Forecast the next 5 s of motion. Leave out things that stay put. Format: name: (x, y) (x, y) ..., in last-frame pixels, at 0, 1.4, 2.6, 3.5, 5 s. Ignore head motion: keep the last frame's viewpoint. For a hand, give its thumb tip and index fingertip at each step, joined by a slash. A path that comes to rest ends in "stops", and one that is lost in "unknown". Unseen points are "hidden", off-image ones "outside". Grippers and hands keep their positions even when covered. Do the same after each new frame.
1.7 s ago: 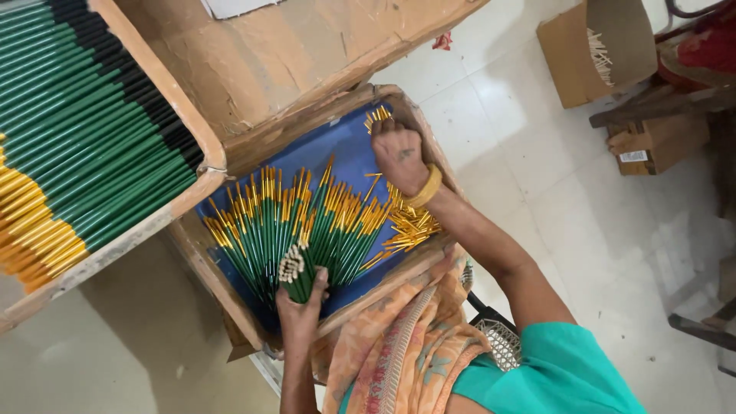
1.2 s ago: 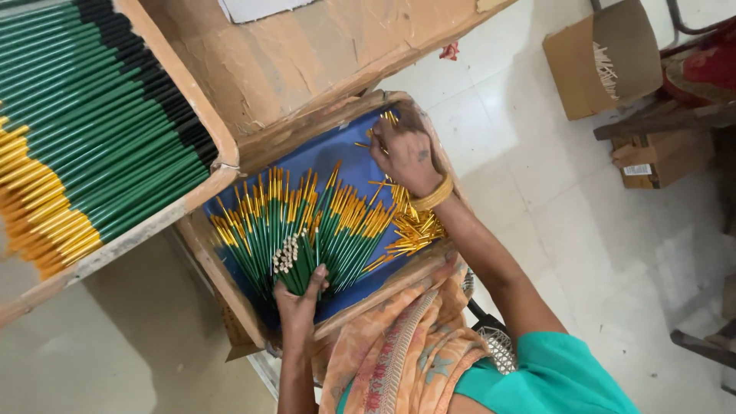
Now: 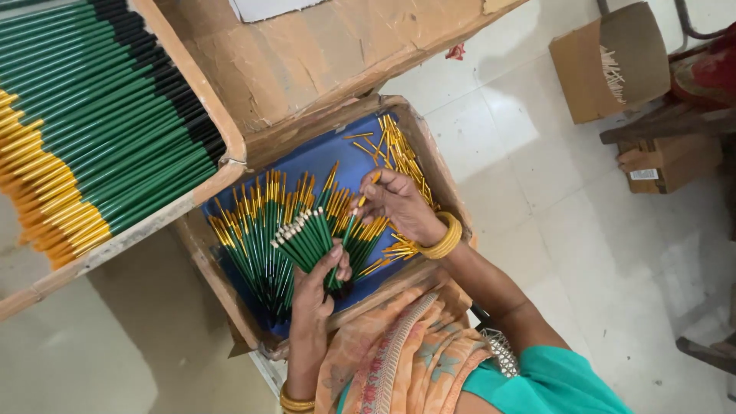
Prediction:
bundle of green brush handles: (308, 244) (309, 252) (326, 261) (302, 255) (328, 267)
left hand: (337, 251)/(338, 242) (342, 252)/(337, 244) (343, 257)/(337, 255) (336, 258)/(333, 249) (339, 265)/(331, 261)
right hand: (371, 185)/(365, 190) (356, 201)/(357, 204) (353, 208)/(355, 213) (358, 198)/(356, 202) (351, 212)/(357, 212)

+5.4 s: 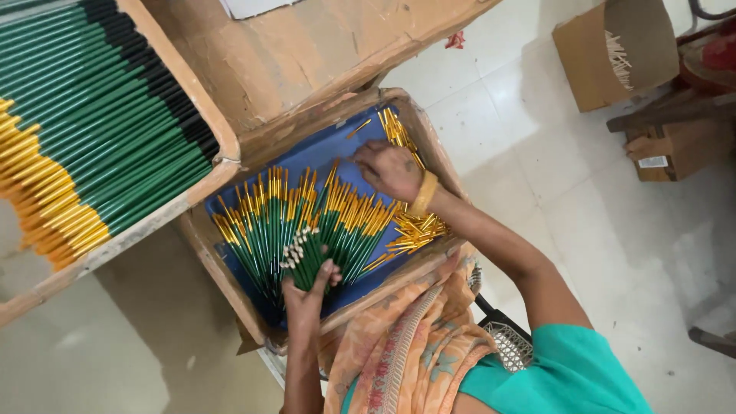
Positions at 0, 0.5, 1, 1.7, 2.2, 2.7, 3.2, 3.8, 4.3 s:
bundle of green brush handles: (306, 260) (319, 246) (313, 253) (300, 252) (315, 257) (304, 266) (303, 247) (315, 240) (334, 245)
gold brush tip: (351, 160) (361, 195) (361, 205) hidden hidden hidden hidden hidden hidden
gold brush tip: (360, 128) (360, 128) (360, 128) (349, 182) (363, 199) hidden hidden hidden hidden
gold brush tip: hidden hidden hidden hidden hidden hidden (382, 155) (371, 188) (374, 195)
left hand: (328, 263)/(325, 251) (346, 253)/(343, 244) (349, 251)/(344, 244) (335, 252)/(330, 239) (347, 254)/(342, 245) (328, 270)/(326, 264) (338, 251)/(331, 239) (350, 248)/(347, 237) (362, 243)/(357, 237)
right hand: (362, 166)/(357, 157) (361, 194)/(358, 195) (361, 202)/(360, 207) (353, 178)/(349, 180) (364, 198)/(363, 201) (378, 136)/(379, 126) (371, 154)/(374, 145) (373, 184)/(369, 189) (372, 197)/(374, 203)

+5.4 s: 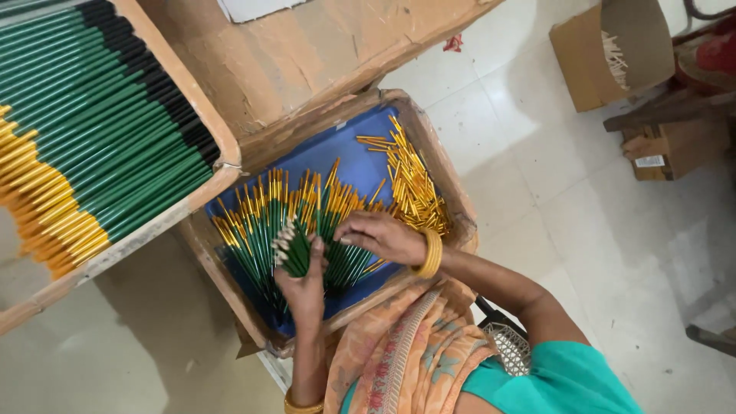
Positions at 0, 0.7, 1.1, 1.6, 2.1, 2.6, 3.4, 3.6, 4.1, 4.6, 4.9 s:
bundle of green brush handles: (293, 250) (296, 255) (310, 256) (300, 275) (305, 251) (310, 253) (300, 254) (306, 253) (310, 253) (317, 268) (298, 254)
gold brush tip: hidden hidden hidden hidden (366, 169) (363, 198) hidden hidden hidden hidden hidden
gold brush tip: hidden hidden hidden hidden (364, 145) (364, 145) (357, 193) (357, 205) (361, 207) hidden hidden
left hand: (318, 240)/(313, 236) (332, 262)/(328, 249) (346, 252)/(342, 244) (328, 274)/(323, 267) (338, 256)/(331, 243) (345, 252)/(343, 244) (335, 259)/(332, 246) (337, 258)/(337, 246) (344, 254)/(343, 244) (334, 269)/(327, 261) (332, 260)/(329, 246)
right hand: (345, 239)/(337, 234) (357, 195)/(348, 203) (358, 202)/(357, 207) (375, 155)/(374, 141) (367, 170)/(367, 167) (361, 200)/(363, 204) (360, 191)/(357, 191) (360, 200)/(357, 204) (359, 207)/(362, 211) (387, 140)/(381, 122) (361, 176)/(358, 174)

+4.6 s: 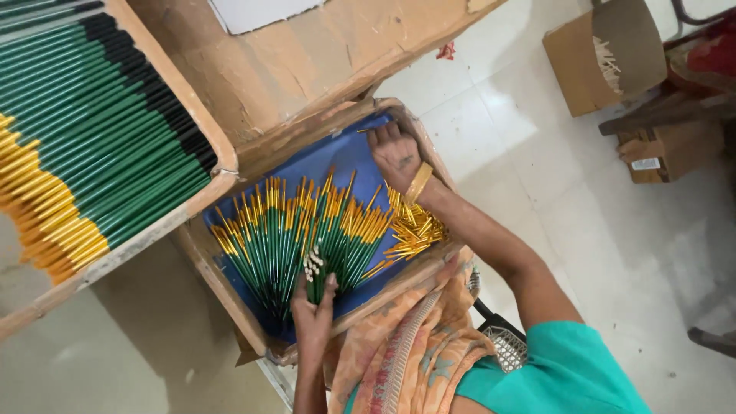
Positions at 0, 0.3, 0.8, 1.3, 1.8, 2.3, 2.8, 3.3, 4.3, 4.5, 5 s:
bundle of green brush handles: (315, 275) (296, 261) (326, 266) (300, 267) (306, 259) (324, 282) (298, 263) (339, 276) (306, 255) (310, 253) (312, 275)
gold brush tip: hidden (354, 182) (356, 205) hidden hidden hidden hidden hidden hidden hidden hidden
gold brush tip: hidden (364, 129) (364, 129) (359, 141) (357, 211) hidden hidden hidden hidden hidden hidden
gold brush tip: hidden hidden hidden hidden hidden hidden (358, 199) (357, 219) hidden hidden hidden
left hand: (332, 275)/(325, 267) (329, 266)/(326, 252) (340, 262)/(335, 252) (323, 269)/(320, 254) (341, 263)/(339, 251) (332, 289)/(328, 277) (334, 265)/(329, 252) (340, 275)/(339, 266) (339, 262)/(340, 247) (343, 260)/(344, 247) (329, 281)/(327, 269)
right hand: (381, 147)/(374, 129) (357, 182)/(353, 180) (355, 203)/(358, 206) (359, 142)/(362, 132) (358, 208)/(358, 211) (375, 154)/(384, 146) (355, 198)/(352, 202) (353, 227)/(354, 232) (365, 195)/(361, 200) (367, 202)/(366, 207) (371, 170)/(371, 162)

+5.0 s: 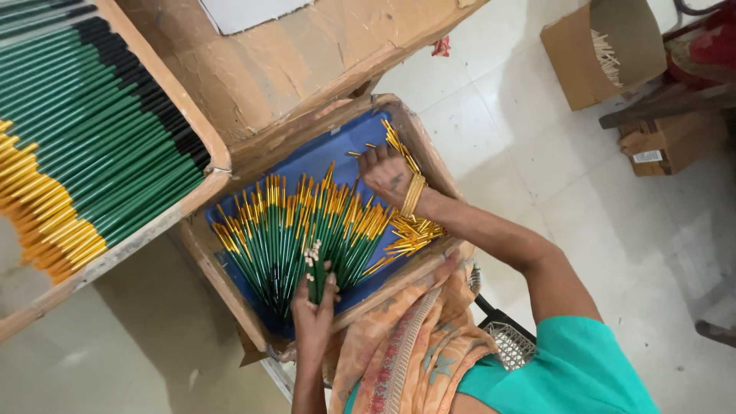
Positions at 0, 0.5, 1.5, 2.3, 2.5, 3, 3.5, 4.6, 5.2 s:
bundle of green brush handles: (315, 271) (311, 249) (324, 268) (316, 249) (315, 250) (340, 260) (291, 268) (293, 263) (325, 258)
gold brush tip: hidden hidden hidden (362, 204) (363, 206) (348, 215) hidden hidden hidden
gold brush tip: hidden hidden hidden (355, 153) (355, 153) (355, 153) (348, 174) hidden hidden
gold brush tip: hidden hidden hidden hidden hidden hidden hidden (354, 166) (354, 205)
left hand: (332, 277)/(330, 266) (342, 254)/(339, 240) (340, 272)/(334, 263) (345, 257)/(344, 245) (344, 258)/(343, 247) (337, 266)/(337, 255) (320, 266)/(315, 254) (315, 266)/(313, 253) (344, 259)/(343, 251)
right hand: (372, 168)/(371, 160) (363, 193)/(359, 189) (359, 174)/(360, 158) (361, 202)/(360, 206) (363, 202)/(361, 206) (348, 214)/(351, 220) (346, 178)/(346, 177) (350, 167)/(352, 162) (350, 217)/(350, 221)

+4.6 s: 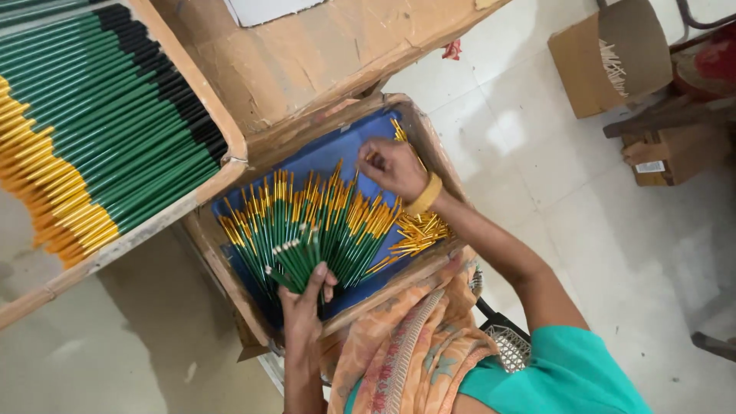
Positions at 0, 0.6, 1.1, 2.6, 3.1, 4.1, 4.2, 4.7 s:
bundle of green brush handles: (298, 260) (330, 256) (302, 276) (296, 278) (307, 253) (308, 274) (298, 275) (310, 250)
gold brush tip: (362, 164) (361, 204) hidden hidden hidden hidden hidden hidden
left hand: (320, 264)/(318, 250) (350, 258)/(348, 250) (316, 278)/(317, 268) (315, 276)/(317, 269) (336, 257)/(335, 243) (324, 276)/(318, 265) (317, 275)/(320, 269) (338, 254)/(336, 240)
right hand: (358, 166)/(361, 160) (357, 216)/(357, 220) (394, 148)/(391, 141) (378, 146)/(376, 129) (367, 180)/(367, 180) (345, 166)/(361, 153) (358, 161)/(359, 147) (375, 169)/(364, 155)

